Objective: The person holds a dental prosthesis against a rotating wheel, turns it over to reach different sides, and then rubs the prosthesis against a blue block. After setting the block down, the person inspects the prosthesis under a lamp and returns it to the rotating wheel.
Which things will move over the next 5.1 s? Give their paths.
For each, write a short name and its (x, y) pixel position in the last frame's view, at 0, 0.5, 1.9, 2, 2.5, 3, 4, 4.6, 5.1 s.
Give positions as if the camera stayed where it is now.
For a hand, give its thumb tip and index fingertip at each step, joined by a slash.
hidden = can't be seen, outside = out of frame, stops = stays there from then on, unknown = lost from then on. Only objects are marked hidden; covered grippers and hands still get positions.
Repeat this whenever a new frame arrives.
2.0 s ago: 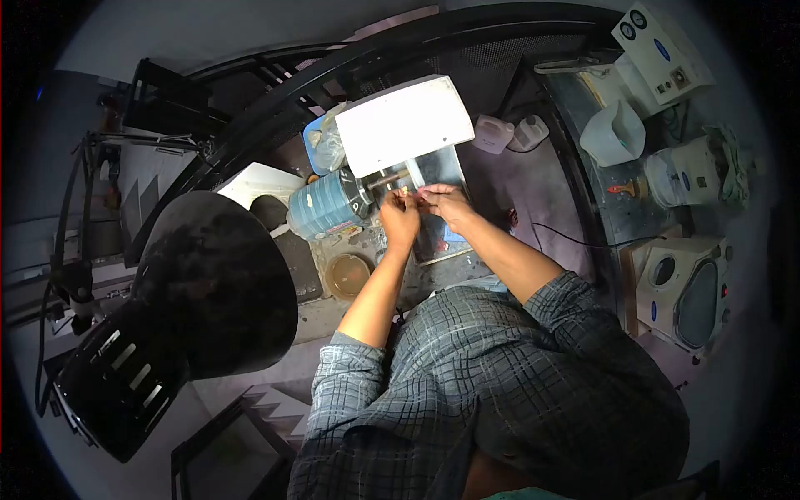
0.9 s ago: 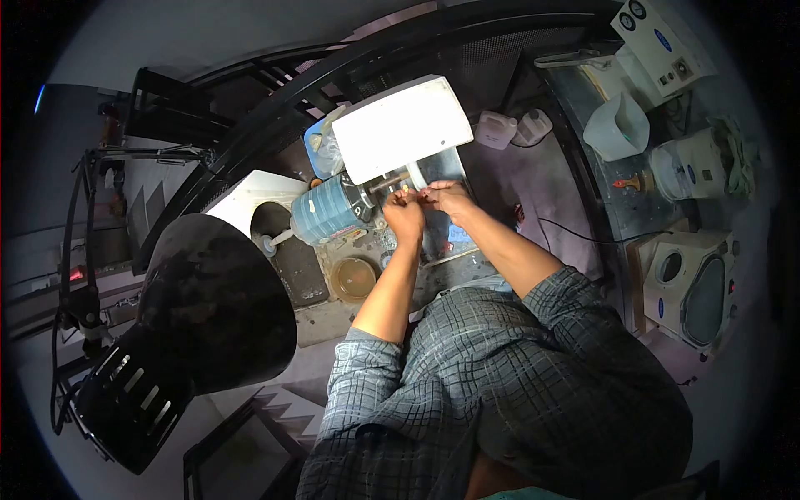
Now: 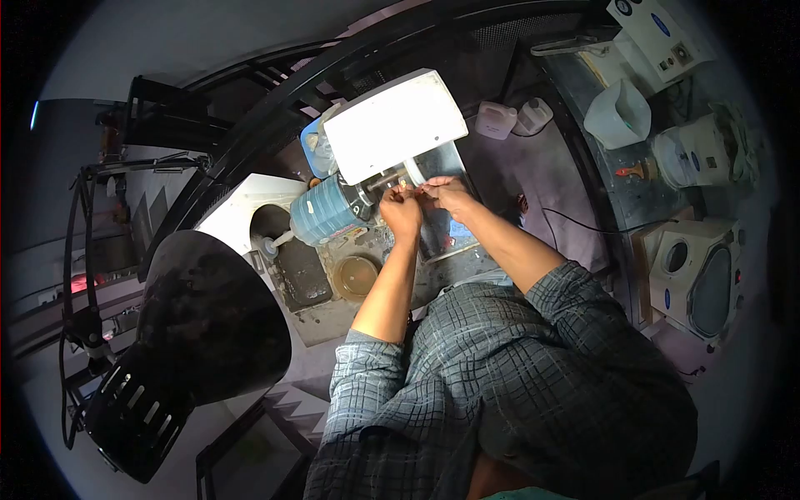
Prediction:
pink dental prosthesis: (411, 189) (414, 196) (384, 239) (379, 249) (359, 279) (361, 286) (352, 286) (365, 368) (351, 362)
left hand: (408, 182)/(408, 187) (409, 190)/(409, 195) (374, 250)/(363, 236) (367, 261)/(358, 247) (345, 284)/(336, 266) (345, 290)/(339, 275) (342, 292)/(332, 281) (379, 368)/(366, 382) (363, 365)/(365, 371)
right hand: (423, 182)/(418, 182) (425, 189)/(420, 187) (406, 239)/(394, 226) (402, 251)/(390, 238) (384, 275)/(373, 265) (385, 277)/(378, 271) (381, 269)/(370, 259) (366, 348)/(354, 329) (370, 341)/(355, 319)

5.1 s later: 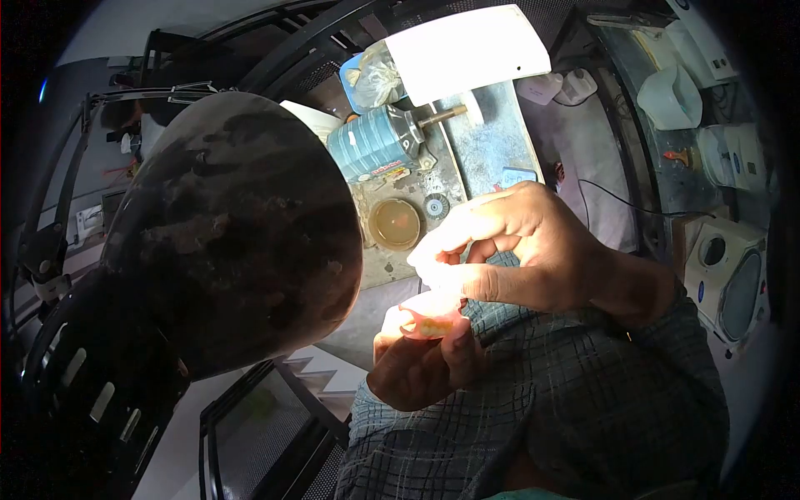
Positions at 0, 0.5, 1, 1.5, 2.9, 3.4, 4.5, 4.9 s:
pink dental prosthesis: (434, 309) (419, 302) (417, 293) (427, 267) (481, 147) (480, 137) (482, 138) (487, 137)
left hand: (446, 315)/(461, 322) (422, 318)/(383, 320) (425, 314)/(394, 301) (419, 278)/(398, 268) (475, 139)/(479, 137) (471, 130)/(472, 129) stops
right hand: (467, 279)/(438, 251) (458, 272)/(438, 255) (461, 261)/(440, 250) (467, 241)/(448, 239) (491, 143)/(486, 142) (486, 126)/(486, 131) stops

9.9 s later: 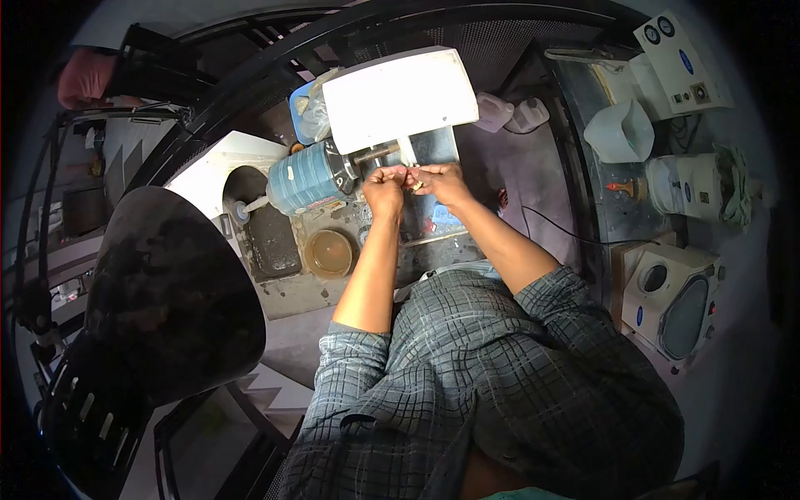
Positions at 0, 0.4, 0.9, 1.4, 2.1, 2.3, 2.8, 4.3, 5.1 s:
pink dental prosthesis: (411, 179) (412, 177) (407, 180) (410, 177) (405, 178) (397, 176) (395, 204) (397, 205) (410, 188)
left hand: (400, 164)/(401, 166) (405, 163)/(405, 164) (397, 165)/(398, 166) (404, 161)/(403, 164) (397, 161)/(397, 164) (386, 162)/(386, 161) (386, 210)/(378, 206) (381, 206)/(386, 194) (406, 190)/(408, 180)
right hand: (415, 166)/(411, 168) (417, 167)/(412, 168) (410, 167)/(406, 168) (413, 172)/(406, 170) (407, 171)/(403, 170) (404, 169)/(399, 163) (414, 205)/(406, 190) (406, 220)/(402, 196) (428, 189)/(422, 177)

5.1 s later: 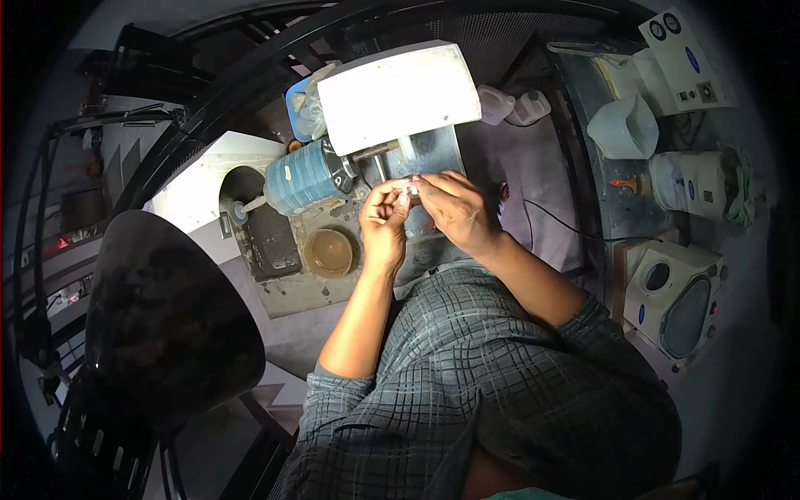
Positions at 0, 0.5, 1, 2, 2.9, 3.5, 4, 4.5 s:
pink dental prosthesis: (410, 189) (414, 169) (415, 171) (417, 170) stops
left hand: (406, 191)/(408, 181) (403, 168)/(405, 164) (405, 162)/(410, 161) (406, 163)/(413, 161) (405, 164)/(408, 161) (409, 164)/(416, 164) (412, 165)/(415, 159) (412, 153)/(418, 149)
right hand: (428, 190)/(422, 178) (421, 163)/(420, 160) (424, 161)/(421, 162) (425, 163)/(423, 166) (423, 165)/(421, 158) (422, 159)/(420, 153) (425, 159)/(426, 158) (425, 157)/(425, 160)

